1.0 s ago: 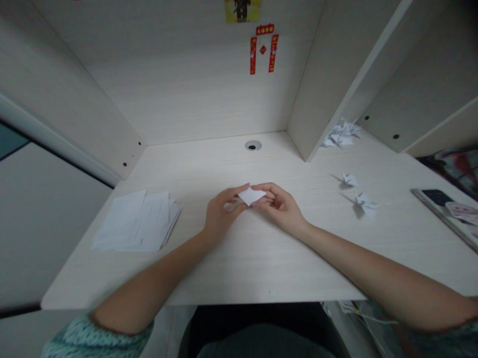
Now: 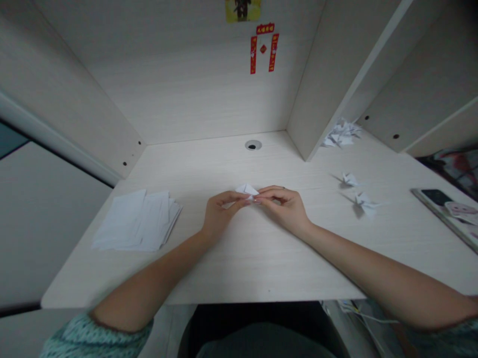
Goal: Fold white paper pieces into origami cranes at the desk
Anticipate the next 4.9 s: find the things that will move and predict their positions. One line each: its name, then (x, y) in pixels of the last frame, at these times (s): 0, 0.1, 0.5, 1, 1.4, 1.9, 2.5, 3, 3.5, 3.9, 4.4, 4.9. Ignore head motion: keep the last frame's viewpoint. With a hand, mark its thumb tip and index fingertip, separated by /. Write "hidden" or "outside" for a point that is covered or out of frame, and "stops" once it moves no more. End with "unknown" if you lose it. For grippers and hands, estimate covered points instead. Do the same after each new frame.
left hand: (249, 201)/(249, 197) (250, 202)/(248, 190) (247, 198)/(249, 194) (247, 197)/(247, 194) (247, 198)/(245, 198) (248, 197)/(246, 199) (251, 201)/(247, 191) (250, 199)/(248, 188) (248, 199)/(247, 189) (246, 195)/(244, 186) (248, 199)/(247, 188) (252, 202)/(249, 200)

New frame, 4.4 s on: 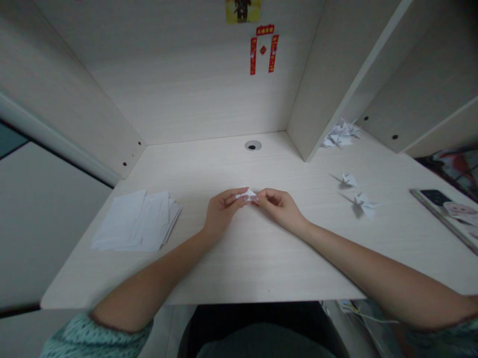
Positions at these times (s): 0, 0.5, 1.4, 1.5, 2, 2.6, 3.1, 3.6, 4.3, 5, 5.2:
partly folded white origami paper: (249, 194) (248, 192) (247, 191) (247, 191) (248, 190) (251, 195) (247, 191) (244, 193) (245, 198) (243, 200) (243, 204)
left hand: (248, 199)/(247, 189) (252, 202)/(249, 200) (251, 201)/(249, 207) (250, 201)/(249, 207) (246, 198)/(253, 201) (246, 199)/(246, 210) (241, 193)/(243, 202) (249, 200)/(246, 198) (245, 197)/(243, 204) (241, 192)/(241, 197) (245, 196)/(244, 198)
right hand: (254, 199)/(255, 205) (255, 198)/(256, 205) (255, 199)/(255, 205) (255, 198)/(255, 204) (256, 195)/(256, 203) (252, 203)/(253, 208) (253, 201)/(249, 202) (254, 199)/(255, 204) (254, 200)/(255, 205) (252, 205)/(253, 209) (251, 209)/(252, 213)

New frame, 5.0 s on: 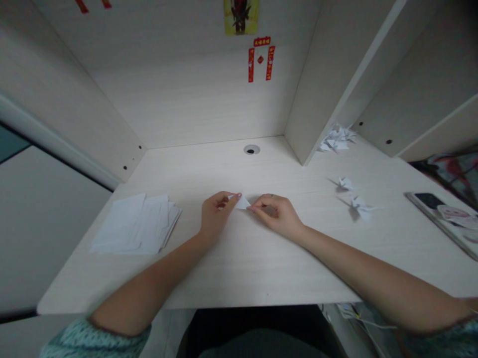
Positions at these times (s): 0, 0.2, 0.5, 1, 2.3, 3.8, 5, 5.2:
partly folded white origami paper: (242, 203) (242, 207) (240, 207) (246, 194) stops
left hand: (240, 195)/(240, 200) (244, 199)/(243, 201) (239, 196)/(242, 202) (239, 196)/(246, 203) (240, 195)/(246, 202) (236, 193)/(240, 204) (244, 202)/(246, 186) (244, 203)/(247, 188)
right hand: (251, 208)/(252, 212) (250, 212)/(251, 216) (250, 212)/(250, 216) (253, 203)/(253, 199) (257, 198)/(259, 196) (252, 206)/(250, 197) (255, 206)/(250, 203) (254, 205)/(250, 203)

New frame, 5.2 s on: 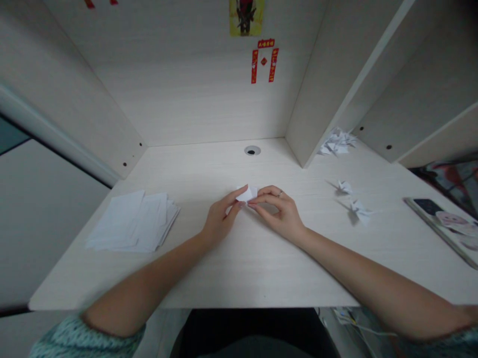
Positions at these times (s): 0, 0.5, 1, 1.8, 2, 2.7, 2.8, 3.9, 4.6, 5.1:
left hand: (244, 203)/(247, 188) (243, 203)/(248, 188) (243, 202)/(247, 187) (242, 199)/(244, 185) (246, 203)/(226, 172) (251, 209)/(247, 189) (252, 211)/(246, 187) (251, 210)/(242, 182) (253, 211)/(248, 189) (250, 208)/(239, 178)
right hand: (254, 206)/(249, 203) (254, 206)/(249, 203) (253, 206)/(249, 203) (255, 207)/(248, 203) (256, 208)/(251, 206) (257, 208)/(253, 207) (255, 211)/(252, 210) (261, 202)/(256, 200) (261, 203)/(251, 195) (264, 202)/(254, 187)

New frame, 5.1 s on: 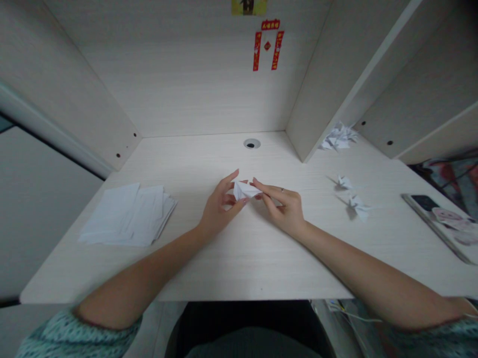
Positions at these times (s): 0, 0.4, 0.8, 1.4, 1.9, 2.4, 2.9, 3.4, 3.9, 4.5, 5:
left hand: (248, 202)/(238, 172) (243, 198)/(237, 173) (243, 199)/(238, 174) (245, 199)/(241, 177) (238, 192)/(244, 182) (242, 195)/(244, 184) (238, 192)/(242, 183) (240, 198)/(243, 186) (242, 197)/(238, 187) (249, 209)/(250, 184) (243, 199)/(245, 183)
right hand: (263, 196)/(253, 180) (264, 196)/(254, 178) (254, 201)/(248, 184) (256, 200)/(248, 190) (257, 198)/(250, 189) (256, 200)/(248, 190) (257, 201)/(247, 191) (255, 207)/(245, 193) (249, 205)/(250, 180) (255, 198)/(251, 187) (254, 201)/(249, 185)

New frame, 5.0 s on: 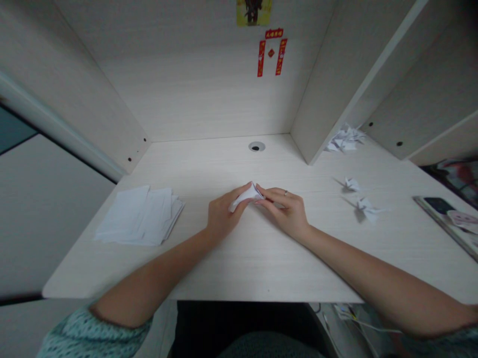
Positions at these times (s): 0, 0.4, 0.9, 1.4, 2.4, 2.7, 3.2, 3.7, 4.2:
partly folded white origami paper: (249, 195) (248, 197) (249, 199) (251, 200) (253, 200) stops
left hand: (250, 201)/(251, 185) (251, 203)/(252, 185) (254, 206)/(257, 186) (252, 205)/(257, 188) (247, 204)/(257, 196) (250, 208)/(258, 200) (254, 211)/(260, 207) (256, 213)/(261, 207) (256, 214)/(260, 212)

